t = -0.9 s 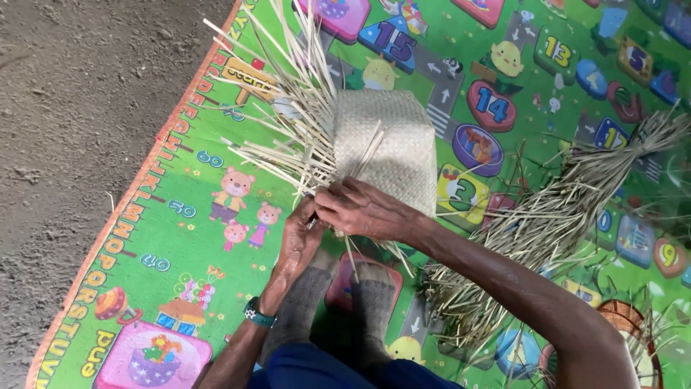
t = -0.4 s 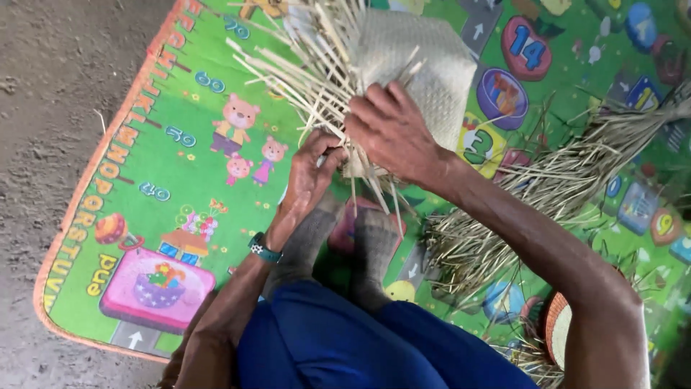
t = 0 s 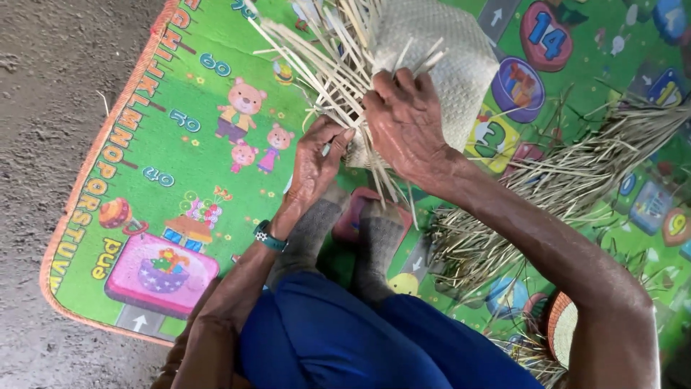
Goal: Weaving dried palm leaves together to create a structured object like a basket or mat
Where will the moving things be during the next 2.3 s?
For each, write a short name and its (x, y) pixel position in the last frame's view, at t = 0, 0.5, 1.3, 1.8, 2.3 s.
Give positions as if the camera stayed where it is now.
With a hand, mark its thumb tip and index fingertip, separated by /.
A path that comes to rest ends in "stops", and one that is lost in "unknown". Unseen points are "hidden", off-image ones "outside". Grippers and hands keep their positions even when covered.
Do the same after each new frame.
right hand: (376, 102)/(384, 107) (465, 24)/(465, 35) (371, 118)/(375, 122) (356, 124)/(363, 121) (360, 113)/(360, 103)

